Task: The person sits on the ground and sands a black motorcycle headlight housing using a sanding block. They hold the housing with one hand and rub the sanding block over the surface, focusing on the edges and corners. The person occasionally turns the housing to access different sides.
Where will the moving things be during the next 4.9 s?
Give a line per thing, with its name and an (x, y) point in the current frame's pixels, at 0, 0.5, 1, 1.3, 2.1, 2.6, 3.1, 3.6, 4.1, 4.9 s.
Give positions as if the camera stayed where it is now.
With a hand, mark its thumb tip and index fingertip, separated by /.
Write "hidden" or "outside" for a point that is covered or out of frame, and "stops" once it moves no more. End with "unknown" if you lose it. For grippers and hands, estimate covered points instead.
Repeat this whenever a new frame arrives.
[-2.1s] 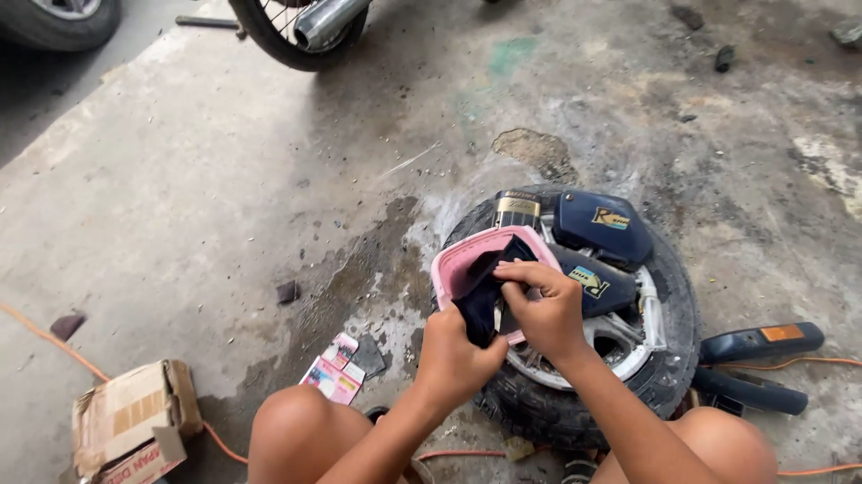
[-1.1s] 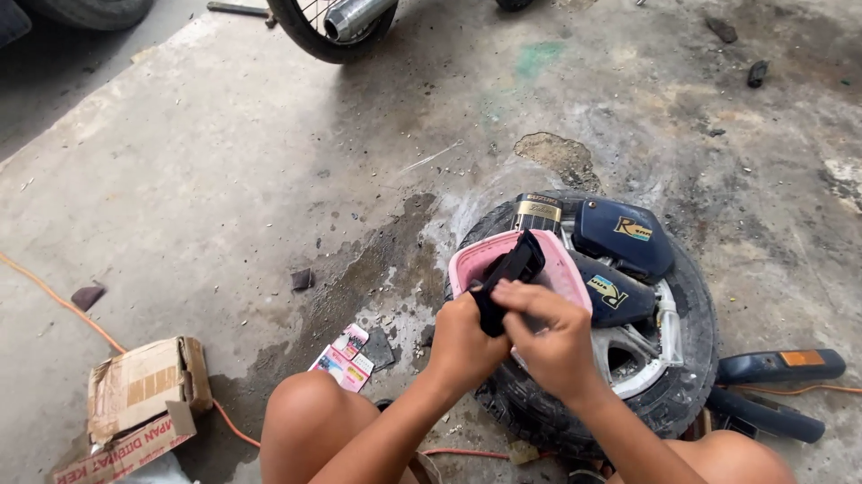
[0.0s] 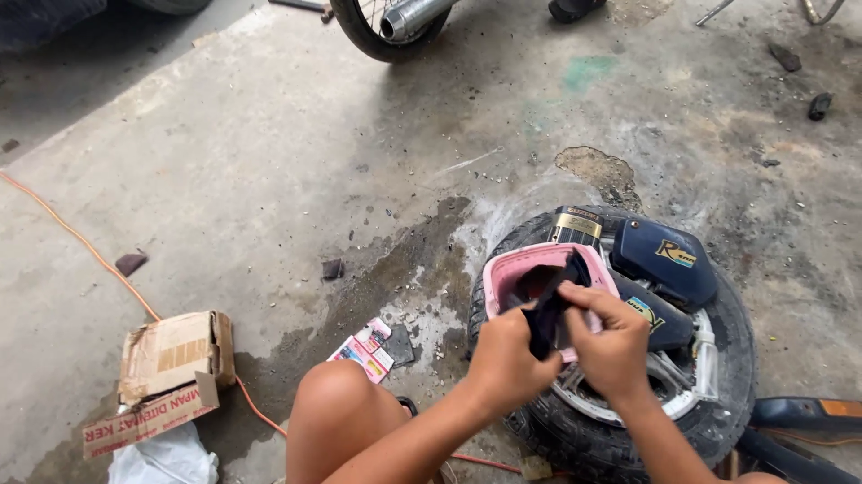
dark blue-black headlight housing: (554, 304) (550, 300) (541, 290) (551, 301) (461, 269) (497, 271) (521, 280) (524, 283) (521, 291) (513, 315)
small maroon sandpaper piece: (564, 282) (567, 278) (571, 268) (688, 265) (551, 277) (567, 250) hidden hidden hidden (565, 300)
left hand: (544, 355)/(548, 340) (549, 349)/(541, 342) (529, 330)/(523, 315) (477, 332)/(472, 317) (447, 295)/(440, 286) (485, 314)/(472, 320) (518, 314)/(502, 326) (525, 335)/(519, 320) (520, 322)/(509, 330) (452, 335)/(464, 304)
right hand: (571, 312)/(565, 289) (570, 299)/(563, 286) (579, 292)/(572, 269) (717, 285)/(734, 265) (551, 317)/(543, 303) (583, 262)/(562, 252) (551, 269)/(533, 265) (553, 283)/(539, 268) (542, 286)/(524, 283) (577, 326)/(574, 304)

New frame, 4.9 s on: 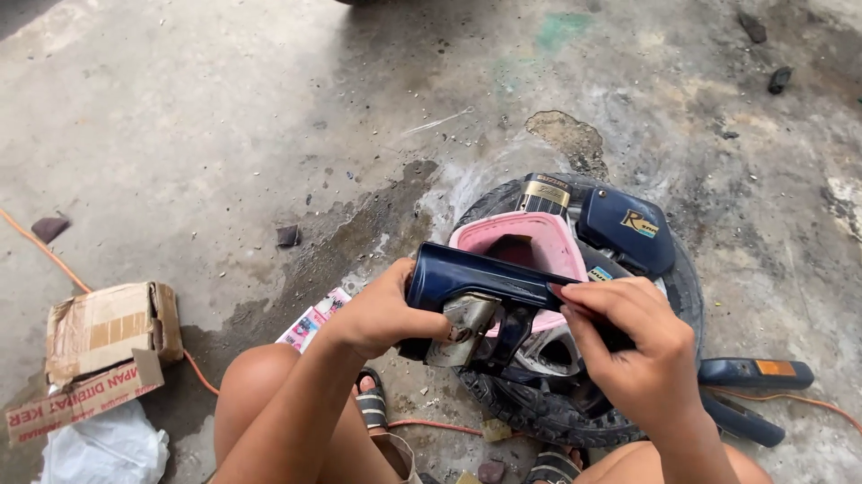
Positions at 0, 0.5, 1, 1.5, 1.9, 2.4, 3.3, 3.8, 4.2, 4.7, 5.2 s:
dark blue-black headlight housing: (501, 304) (500, 293) (519, 259) (519, 270) (521, 268) (519, 267) (517, 263) (523, 258) (525, 275) (523, 261) (517, 274)
left hand: (439, 327)/(449, 293) (450, 331)/(466, 304) (517, 308)/(508, 301) (514, 321)/(515, 294) (516, 318)/(520, 300) (521, 315)/(521, 291) (521, 310)/(528, 286) (522, 313)/(525, 283) (522, 327)/(521, 313) (524, 312)/(526, 289) (512, 328)/(515, 310)
right hand: (570, 317)/(568, 295) (560, 306)/(548, 282) (527, 291)/(517, 266) (532, 289)/(525, 269) (525, 292)/(524, 276) (516, 308)/(511, 286) (524, 302)/(516, 280) (522, 313)/(512, 289) (538, 293)/(533, 269) (520, 315)/(510, 291) (536, 286)/(531, 260)

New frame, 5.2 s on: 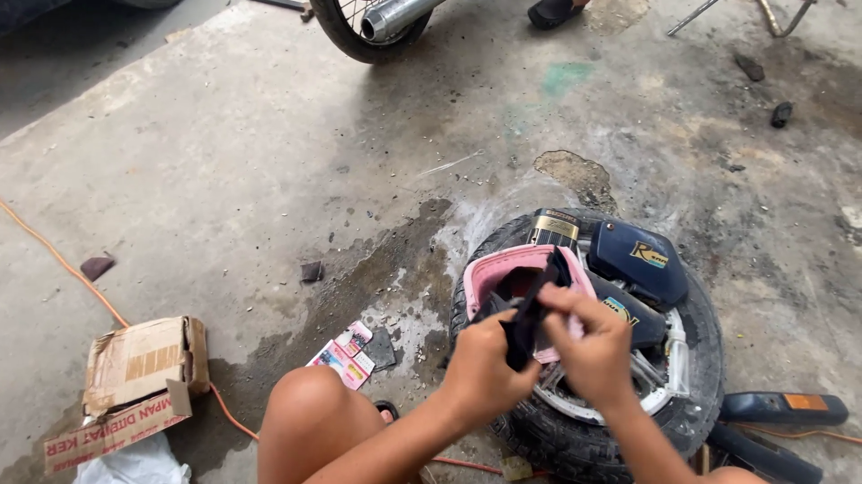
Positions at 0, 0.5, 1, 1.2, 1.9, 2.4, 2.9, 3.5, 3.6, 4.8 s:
dark blue-black headlight housing: (531, 307) (536, 319) (530, 296) (530, 311) (528, 299) (537, 322) (537, 322) (534, 320) (535, 317) (542, 327)
left hand: (527, 360)/(529, 342) (536, 371)/(530, 360) (529, 344)/(533, 322) (523, 364)/(529, 345) (531, 348)/(531, 325) (537, 377)/(530, 361) (541, 373)/(536, 359) (538, 373)/(534, 348) (539, 372)/(541, 344) (540, 394)/(540, 377)
right hand: (550, 320)/(544, 295) (561, 314)/(554, 300) (533, 348)/(521, 327) (549, 326)/(542, 299) (530, 345)/(521, 323) (566, 310)/(560, 288) (560, 325)/(557, 305) (556, 327)/(550, 309) (557, 329)/(550, 309) (564, 330)/(562, 312)

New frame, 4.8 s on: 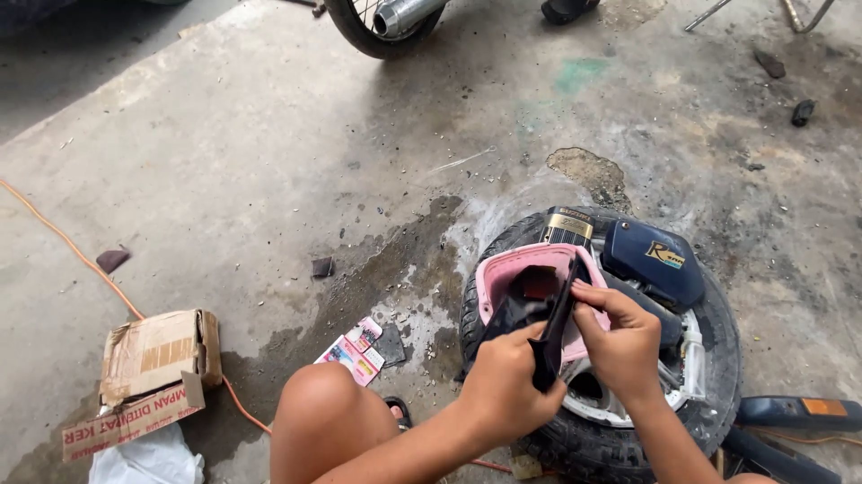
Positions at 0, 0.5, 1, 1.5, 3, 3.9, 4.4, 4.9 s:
dark blue-black headlight housing: (550, 321) (548, 285) (545, 310) (548, 320) (546, 314) (544, 315) (544, 297) (546, 312)
left hand: (546, 389)/(547, 372) (545, 383)/(546, 366) (544, 363)/(544, 344) (552, 373)/(551, 354) (549, 371)/(545, 358) (546, 370)/(537, 361) (543, 350)/(547, 330) (547, 368)/(541, 355)
right hand: (570, 324)/(568, 306) (569, 342)/(566, 320) (566, 319)/(562, 297) (575, 312)/(569, 297) (570, 313)/(566, 296) (568, 311)/(562, 295) (541, 349)/(532, 328) (571, 307)/(568, 288)

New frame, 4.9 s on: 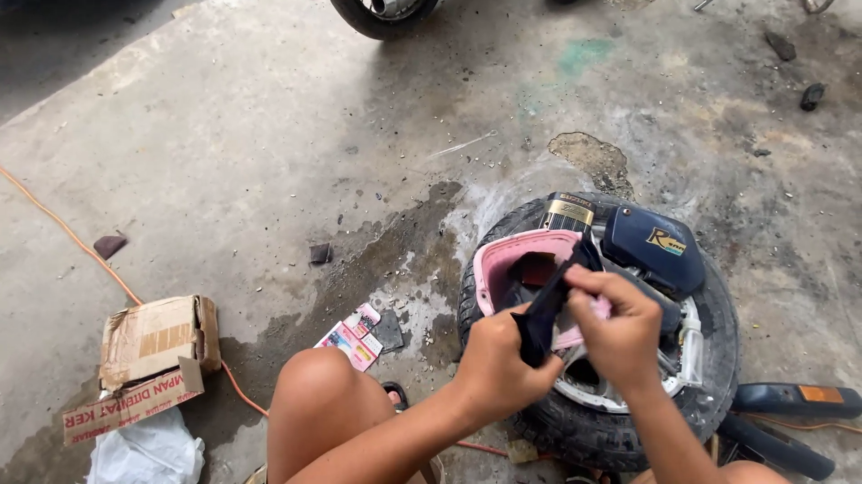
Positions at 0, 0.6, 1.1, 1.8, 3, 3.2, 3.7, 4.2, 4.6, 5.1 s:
small maroon sandpaper piece: hidden hidden hidden hidden hidden hidden (605, 274) (635, 291) (612, 276) (541, 288)
left hand: (549, 357)/(543, 343) (555, 360)/(560, 333) (548, 358)/(547, 339) (557, 365)/(564, 321) (548, 357)/(543, 342) (548, 350)/(538, 343) (520, 342)/(509, 336) (497, 347)/(512, 310) (509, 359)/(501, 343) (542, 334)/(534, 326)
right hand: (575, 296)/(572, 277) (581, 297)/(580, 277) (564, 313)/(561, 295) (584, 297)/(579, 283) (565, 305)/(560, 288) (552, 323)/(542, 297) (601, 285)/(601, 278) (614, 304)/(625, 286) (611, 292)/(614, 273) (541, 324)/(535, 304)

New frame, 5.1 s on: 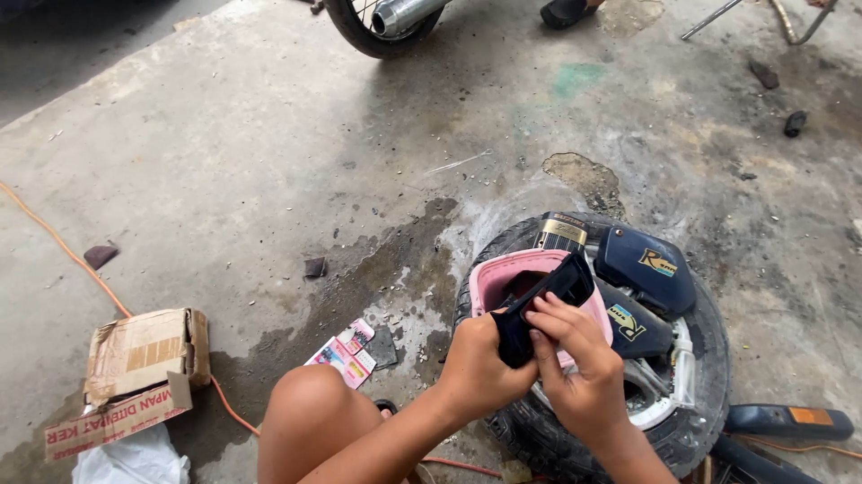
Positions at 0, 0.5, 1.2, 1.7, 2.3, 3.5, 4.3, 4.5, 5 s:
dark blue-black headlight housing: (536, 307) (533, 316) (538, 305) (545, 322) (530, 321) (517, 341) (548, 306) (533, 308) (538, 322)
small maroon sandpaper piece: (535, 305) (553, 286) (544, 304) (569, 285) (563, 288) (608, 336) (527, 318) (544, 294) (567, 281)
left hand: (536, 351)/(528, 343) (536, 366)/(538, 338) (540, 360)/(544, 332) (543, 375)/(545, 347) (522, 373)/(513, 372) (454, 372)/(471, 320) (539, 358)/(531, 352) (531, 364)/(530, 350) (538, 375)/(533, 355)
right hand: (534, 340)/(528, 321) (559, 309)/(555, 293) (546, 339)/(543, 319) (573, 310)/(567, 292) (564, 302)/(558, 293) (611, 365)/(612, 343) (535, 346)/(530, 319) (551, 320)/(542, 298) (575, 303)/(569, 287)

